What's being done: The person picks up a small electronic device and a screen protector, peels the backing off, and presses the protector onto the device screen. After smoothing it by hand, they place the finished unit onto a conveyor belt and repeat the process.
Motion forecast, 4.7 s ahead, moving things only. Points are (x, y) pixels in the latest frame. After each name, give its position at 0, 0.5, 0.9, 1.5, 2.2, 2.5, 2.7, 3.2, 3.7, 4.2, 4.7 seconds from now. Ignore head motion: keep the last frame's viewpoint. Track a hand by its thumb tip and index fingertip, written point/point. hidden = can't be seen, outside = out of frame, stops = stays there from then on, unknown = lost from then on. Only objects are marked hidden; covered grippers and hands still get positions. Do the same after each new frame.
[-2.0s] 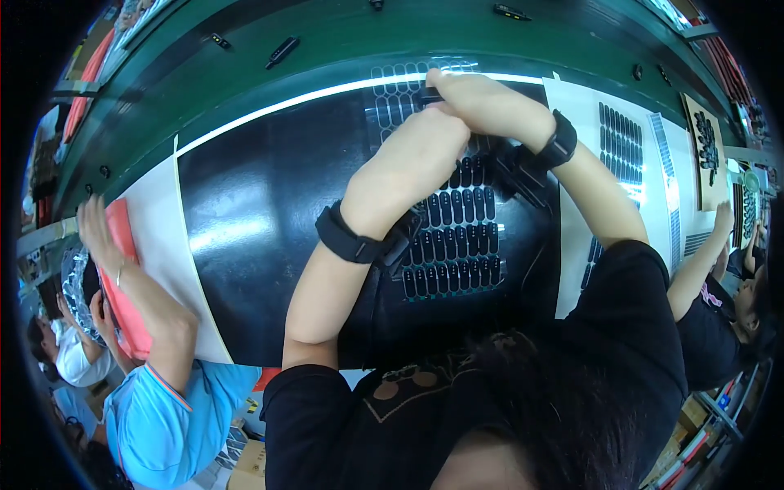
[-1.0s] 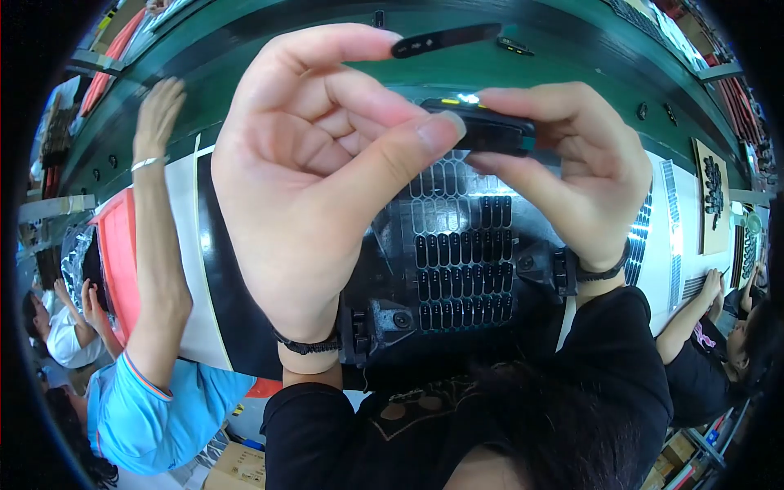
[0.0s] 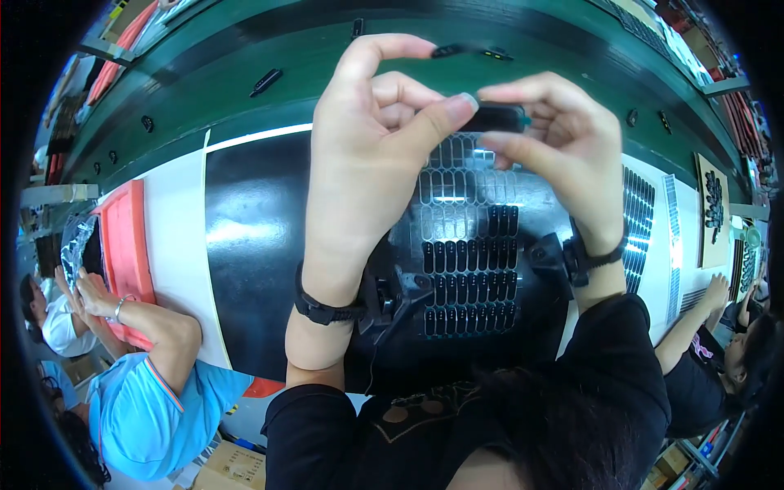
small black electronic device: (484, 118) (338, 27) stops
small black electronic device: (496, 54) (471, 40) (456, 43) (470, 113) (477, 127) (464, 118) (456, 114) (429, 29) stops
small black electronic device: (632, 118) (632, 118) (632, 118) (632, 118) (632, 118) (632, 118) (632, 118) (632, 118) (509, 52) (504, 121) (513, 132)
black oval screen protector: (451, 50) (444, 29) (424, 5) hidden hidden (446, 41) (428, 43) (453, 92) (478, 153) (508, 131) (519, 139)
black oval screen protector: hidden (446, 146) (448, 116) (479, 125) (485, 137) (474, 125) (463, 119) hidden hidden hidden hidden
left hand: (456, 105)/(425, 47) (443, 110)/(423, 41) (430, 120)/(391, 17) (426, 124)/(343, 4) (452, 131)/outside (419, 126)/(408, 42) (418, 109)/(405, 49) (417, 101)/(399, 61) (430, 144)/(413, 135) (453, 122)/(443, 129) (466, 124)/(448, 137)
right hand: (492, 140)/(490, 90) (467, 36)/(474, 25) (442, 53)/(448, 44) (489, 149)/(488, 92) (493, 163)/(491, 109) (485, 150)/(481, 98) (468, 141)/(462, 85) (565, 68)/(586, 81) (491, 64)/(500, 48) (502, 150)/(497, 90) (502, 157)/(504, 96)

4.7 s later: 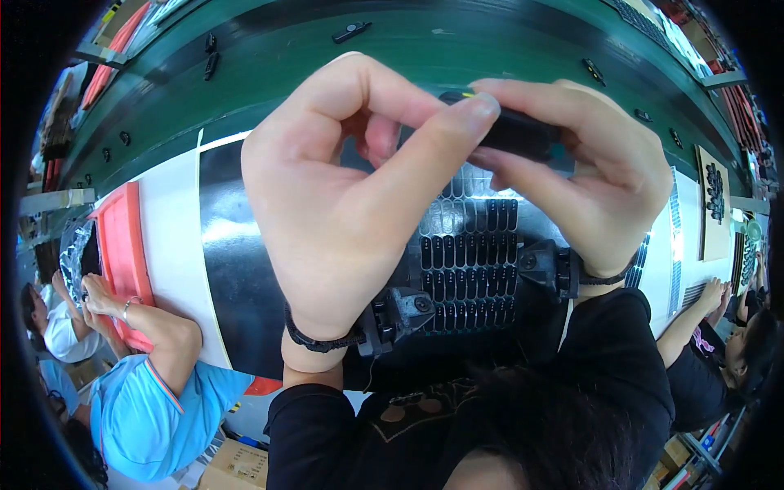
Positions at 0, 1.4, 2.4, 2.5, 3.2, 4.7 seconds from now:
small black electronic device: (505, 126) (422, 50) stops
small black electronic device: (593, 71) (593, 71) (543, 50) (541, 47) (517, 129) (479, 137)
black oval screen protector: hidden hidden (501, 193) (501, 193) (527, 140) (491, 149)
black oval screen protector: hidden hidden (426, 178) (425, 178) (475, 183) (457, 199)
black oval screen protector: hidden hidden (499, 42) (496, 38) hidden (460, 18)
left hand: (452, 119)/(432, 133) (544, 231)/(539, 229) (452, 181)/(433, 50) (452, 178)/(429, 43) (497, 137)/(413, 8) (494, 143)/(455, 41)
right hand: (494, 152)/(494, 87) (506, 141)/(506, 109) (522, 67)/(530, 34) (523, 69)/(529, 37) (523, 166)/(529, 104) (513, 152)/(494, 120)

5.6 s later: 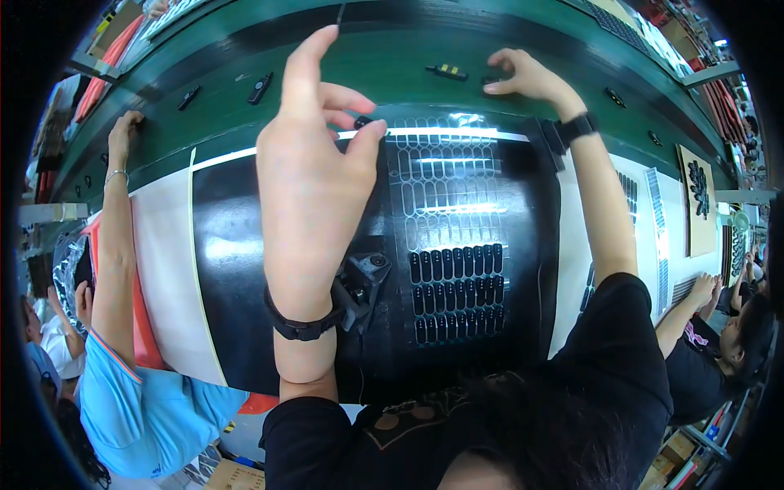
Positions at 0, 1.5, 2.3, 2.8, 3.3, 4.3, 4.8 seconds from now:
small black electronic device: (492, 82) (486, 141) (487, 172) (484, 173) (471, 138) (321, 89) (321, 89)
small black electronic device: (623, 123) (623, 123) (623, 123) (623, 123) (623, 123) (479, 67) (493, 122)
black oval screen protector: (364, 122) (505, 149) (495, 174) (492, 174) (467, 141) hidden hidden
black oval screen protector: (342, 12) hidden hidden hidden (452, 60) (443, 142) (493, 135)
left hand: (365, 126)/(333, 38) (471, 143)/(395, 30) (435, 176)/(386, 70) (446, 187)/(415, 88) (442, 146)/(427, 73) (414, 123)/(394, 130) (441, 121)/(430, 124)
right hand: (486, 80)/(488, 56) (488, 171)/(494, 112) (486, 198)/(482, 142) (486, 192)/(480, 140) (475, 151)/(462, 120) (464, 71)/(468, 62) (485, 142)/(484, 89)

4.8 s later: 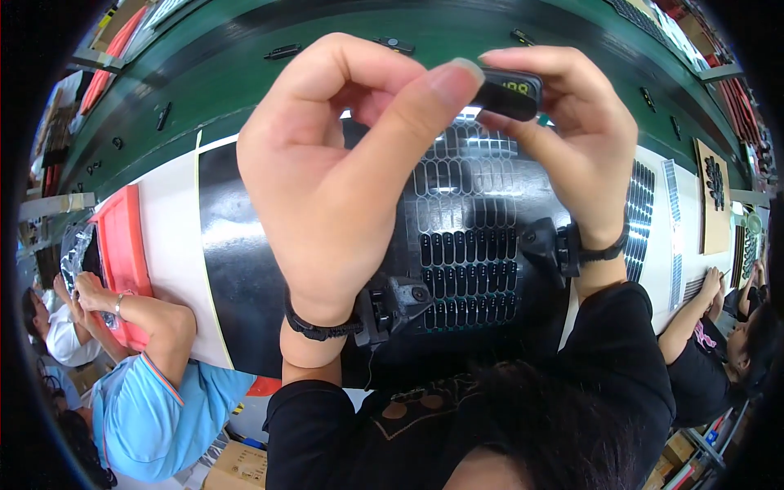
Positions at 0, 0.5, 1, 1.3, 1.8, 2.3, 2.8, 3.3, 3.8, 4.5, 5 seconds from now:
small black electronic device: (500, 89) (524, 110) (514, 110) (479, 92) (430, 38) stops
small black electronic device: (524, 39) (524, 39) (524, 39) (524, 39) (499, 57) (487, 66) (479, 168) (500, 94) (478, 136) (506, 144) (491, 146)
black oval screen protector: (500, 100) (526, 118) (522, 121) (488, 96) hidden hidden hidden hidden hidden hidden hidden
black oval screen protector: hidden hidden hidden hidden hidden hidden hidden (510, 145) (483, 155) (508, 152) (502, 149)
black oval screen protector: hidden hidden hidden hidden hidden hidden hidden (518, 89) (443, 47) (471, 56) (472, 49)
black oval screen protector: hidden hidden hidden hidden hidden hidden hidden hidden (433, 214) (457, 206) (444, 207)
clear sheet of screen protectors: (466, 216) (466, 216) (466, 216) (466, 216) (466, 216) (464, 183) (448, 203) (463, 217) stops
left hand: (441, 86)/(429, 88) (473, 98)/(458, 111) (462, 99)/(445, 113) (460, 74)/(464, 87) (428, 123)/(403, 114) (493, 231)/(492, 213) (523, 249)/(523, 245) (481, 173)/(488, 95) (426, 143)/(386, 44) (462, 130)/(426, 55) (478, 133)/(448, 59)
right hand: (494, 114)/(492, 58) (513, 147)/(532, 77) (512, 145)/(525, 82) (502, 120)/(493, 68) (449, 27)/(464, 11) (479, 63)/(478, 58) (470, 158)/(473, 161) (484, 125)/(486, 103) (484, 163)/(490, 104) (500, 179)/(513, 122) (501, 177)/(509, 122)

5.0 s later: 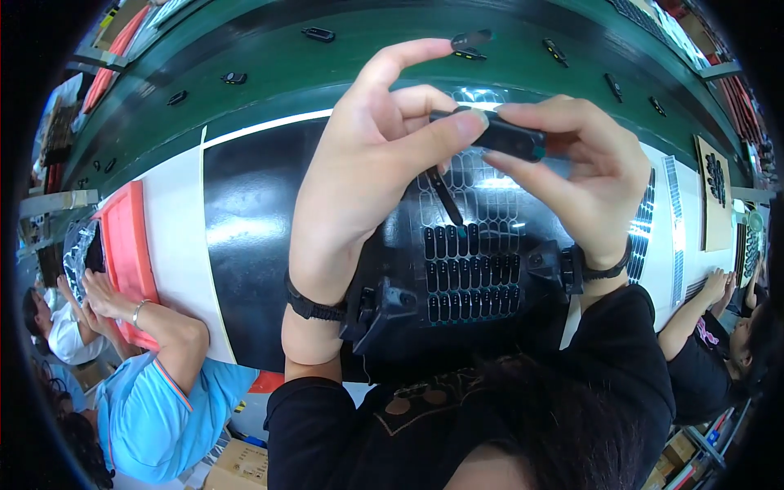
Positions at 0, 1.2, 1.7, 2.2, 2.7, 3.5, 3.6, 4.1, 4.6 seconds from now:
small black electronic device: (490, 132) (257, 44) stops
small black electronic device: (469, 53) (404, 48) (446, 71) (443, 99) (451, 109) (375, 35) stops
black oval screen protector: (470, 39) hidden (437, 128) (446, 107) (456, 117) hidden hidden hidden hidden
black oval screen protector: (445, 197) hidden (373, 196) (365, 195) (385, 200) (369, 98) (358, 89) (322, 70) (352, 66)
black oval screen protector: hidden hidden hidden hidden hidden hidden hidden (382, 112) (335, 115)
left hand: (477, 122)/(447, 49) (368, 89)/(355, 91) (381, 123)/(372, 114) (377, 102)/(367, 110) (401, 112)/(385, 119) (355, 88)/(346, 61) (342, 84)/(325, 51) (310, 64)/(291, 43) (328, 77)/(317, 84)
right hand: (502, 167)/(508, 111) (392, 50)/(397, 35) (429, 86)/(420, 53) (456, 135)/(447, 70) (464, 144)/(455, 85) (410, 34)/(400, 1) (396, 63)/(380, 21) (403, 112)/(390, 109) (383, 20)/outside

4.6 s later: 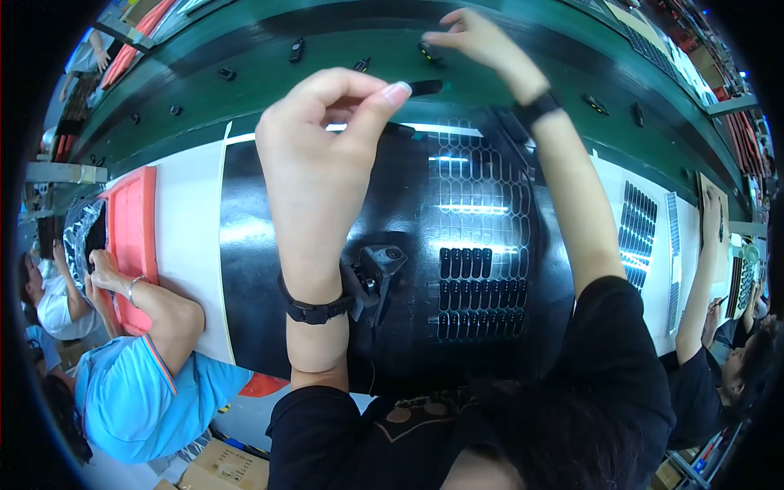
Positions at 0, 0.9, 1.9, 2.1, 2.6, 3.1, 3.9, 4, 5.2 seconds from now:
small black electronic device: (430, 53) (514, 100) (490, 136) (501, 131) (484, 128) (443, 81) hidden hidden (455, 72)
small black electronic device: (595, 104) (595, 104) (595, 104) (595, 104) (595, 104) (550, 92) (455, 79) (473, 87) (489, 125)
black oval screen protector: (420, 88) (481, 139) (498, 143) (511, 133) (491, 130) hidden hidden hidden hidden
black oval screen protector: (398, 130) (434, 194) (440, 204) (442, 205) (438, 209) (448, 190) (472, 143) (488, 140) (493, 127)
left hand: (397, 93)/(384, 97) (435, 143)/(426, 135) (457, 133)/(437, 145) (461, 126)/(441, 147) (473, 114)/(457, 133) (380, 82)/(365, 90) (421, 144)/(390, 75) (427, 144)/(396, 73) (443, 114)/(438, 107)
right hand: (423, 45)/(441, 26) (497, 127)/(495, 89) (496, 160)/(497, 114) (508, 152)/(510, 102) (514, 133)/(491, 109) (458, 66)/(448, 59) (439, 98)/(431, 76) (452, 110)/(445, 77) (497, 155)/(494, 105)

